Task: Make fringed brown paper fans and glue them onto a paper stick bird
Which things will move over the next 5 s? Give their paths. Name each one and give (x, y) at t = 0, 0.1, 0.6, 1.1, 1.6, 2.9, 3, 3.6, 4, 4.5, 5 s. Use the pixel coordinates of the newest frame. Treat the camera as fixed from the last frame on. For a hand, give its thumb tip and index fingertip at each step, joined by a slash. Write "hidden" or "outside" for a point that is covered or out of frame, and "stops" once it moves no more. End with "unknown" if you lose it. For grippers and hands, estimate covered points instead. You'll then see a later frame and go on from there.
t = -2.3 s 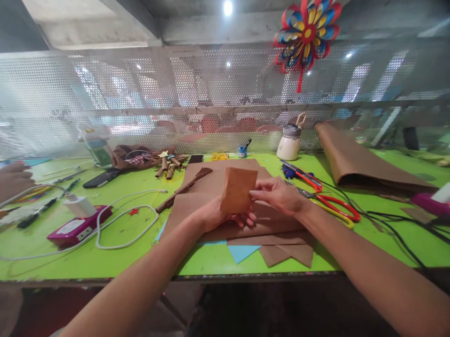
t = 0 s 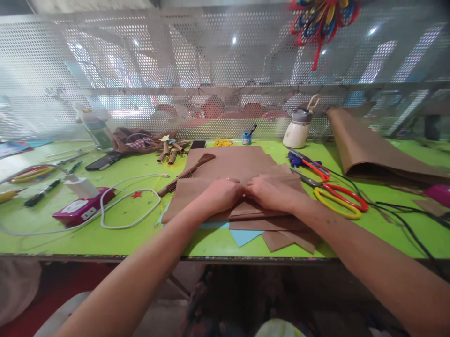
small brown paper piece: (248, 207) (248, 207) (248, 205) (242, 202) (245, 201) (252, 198) (253, 197) (264, 197) (255, 191) (248, 201) (247, 202)
left hand: (242, 195)/(239, 199) (241, 194)/(237, 199) (233, 195)/(233, 201) (242, 186)/(231, 197) (244, 188)/(235, 197) (242, 190)/(236, 198) (241, 190)/(234, 198) (246, 192)/(249, 194) (242, 181)/(244, 187) (241, 195)/(239, 197) (240, 195)/(243, 195)
right hand: (249, 196)/(251, 198) (249, 196)/(251, 198) (258, 196)/(262, 199) (256, 189)/(257, 193) (252, 193)/(247, 186) (256, 182)/(260, 186) (257, 181)/(260, 185) (264, 189)/(251, 182) (257, 183)/(250, 183) (249, 195)/(247, 196) (249, 194)/(245, 198)

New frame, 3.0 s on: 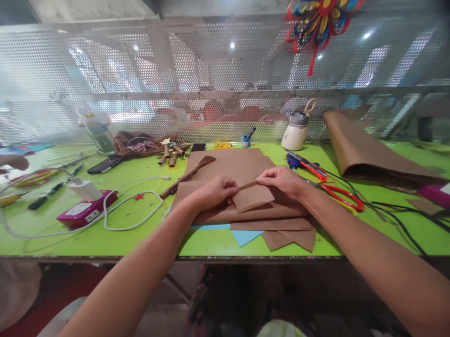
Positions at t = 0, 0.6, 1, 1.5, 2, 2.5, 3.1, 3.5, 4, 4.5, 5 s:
small brown paper piece: (252, 198) (264, 197) (255, 192) (248, 202) (247, 203) (247, 203) (246, 203) (245, 203) (239, 201) (243, 201) (251, 203)
left hand: (242, 192)/(235, 199) (246, 193)/(249, 195) (242, 183)/(244, 188) (241, 196)/(239, 198) (240, 196)/(243, 197) (239, 196)/(240, 200) (236, 196)/(233, 200) (233, 198)/(234, 201) (240, 185)/(230, 198) (244, 190)/(234, 200) (247, 193)/(242, 201)
right hand: (257, 182)/(259, 186) (263, 190)/(251, 183) (256, 184)/(250, 184) (249, 196)/(247, 198) (249, 195)/(245, 199) (253, 195)/(255, 200) (255, 199)/(259, 200) (254, 199)/(260, 200) (255, 191)/(255, 195) (253, 192)/(246, 187) (250, 190)/(257, 196)

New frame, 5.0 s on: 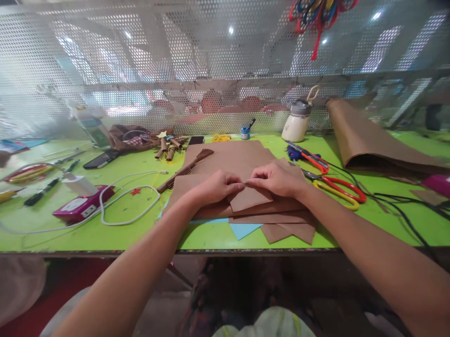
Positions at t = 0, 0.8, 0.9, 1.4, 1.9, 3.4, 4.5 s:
small brown paper piece: (249, 197) (246, 196) (246, 195) (246, 194) (246, 196) (248, 197) (236, 195)
left hand: (245, 186)/(240, 195) (237, 189)/(233, 195) (236, 188)/(233, 194) (244, 190)/(247, 192) (243, 181)/(241, 185) (240, 191)/(237, 198) (238, 177)/(231, 190)
right hand: (248, 183)/(255, 189) (252, 184)/(255, 189) (253, 185)/(254, 189) (254, 188)/(245, 185) (247, 186)/(246, 190) (256, 191)/(259, 195) (255, 182)/(255, 188)

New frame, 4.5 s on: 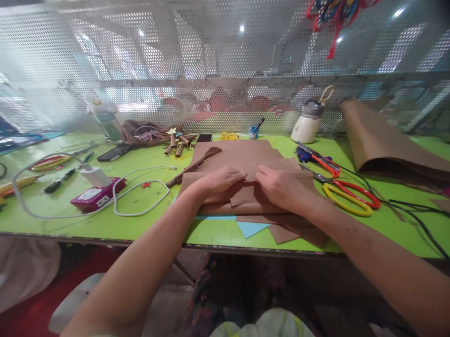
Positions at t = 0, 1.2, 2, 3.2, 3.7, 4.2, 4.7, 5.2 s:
small brown paper piece: (244, 193) (252, 196) (257, 187) (259, 184) (262, 191) (260, 192) (253, 196) (254, 194)
left hand: (247, 175)/(239, 187) (253, 185)/(245, 193) (245, 184)/(238, 192) (250, 181)/(244, 191) (253, 187)/(250, 197) (247, 172)/(247, 180) (246, 190)/(248, 191) (244, 189)/(244, 192)
right hand: (264, 181)/(263, 187) (254, 177)/(257, 183) (261, 169)/(264, 177) (264, 165)/(265, 172) (263, 188)/(252, 182) (259, 185)/(258, 188) (255, 190)/(254, 191) (263, 189)/(261, 194)

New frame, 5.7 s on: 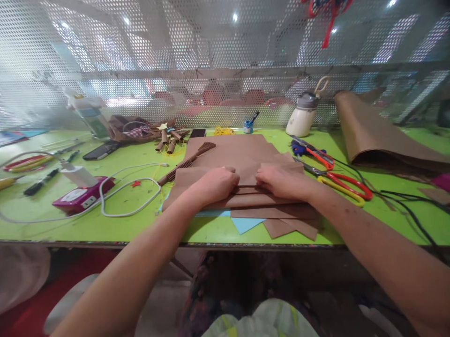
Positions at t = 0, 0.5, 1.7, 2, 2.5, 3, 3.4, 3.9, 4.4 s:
small brown paper piece: (247, 190) (247, 190) (240, 187) (244, 188) (248, 186) (250, 186) (253, 187) (255, 181) (247, 187)
left hand: (237, 184)/(233, 189) (239, 184)/(233, 189) (244, 179)/(232, 189) (247, 178)/(240, 187) (246, 178)/(240, 188) (241, 181)/(235, 190) (240, 183)/(234, 191) (241, 180)/(238, 188) (241, 167)/(243, 178)
right hand: (261, 186)/(264, 190) (261, 185)/(264, 189) (256, 173)/(254, 177) (253, 173)/(249, 170) (248, 175)/(251, 180) (252, 176)/(256, 183) (261, 176)/(253, 184) (258, 181)/(245, 173) (251, 183)/(245, 186)

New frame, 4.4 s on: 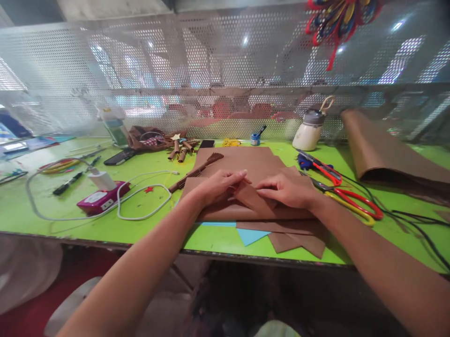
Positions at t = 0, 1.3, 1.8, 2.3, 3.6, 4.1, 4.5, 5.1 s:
small brown paper piece: (254, 198) (247, 203) (249, 203) (247, 202) (244, 198) (250, 196) stops
left hand: (249, 179)/(251, 189) (238, 199)/(241, 200) (227, 199)/(237, 201) (232, 199)/(234, 201) (248, 189)/(238, 198) (251, 188)/(245, 198) (252, 188)/(247, 198) (252, 192)/(245, 200)
right hand: (258, 194)/(252, 197) (257, 199)/(255, 203) (263, 199)/(261, 202) (259, 200)/(259, 202) (255, 192)/(252, 192) (254, 186)/(257, 193) (257, 184)/(264, 192) (259, 185)/(266, 193)

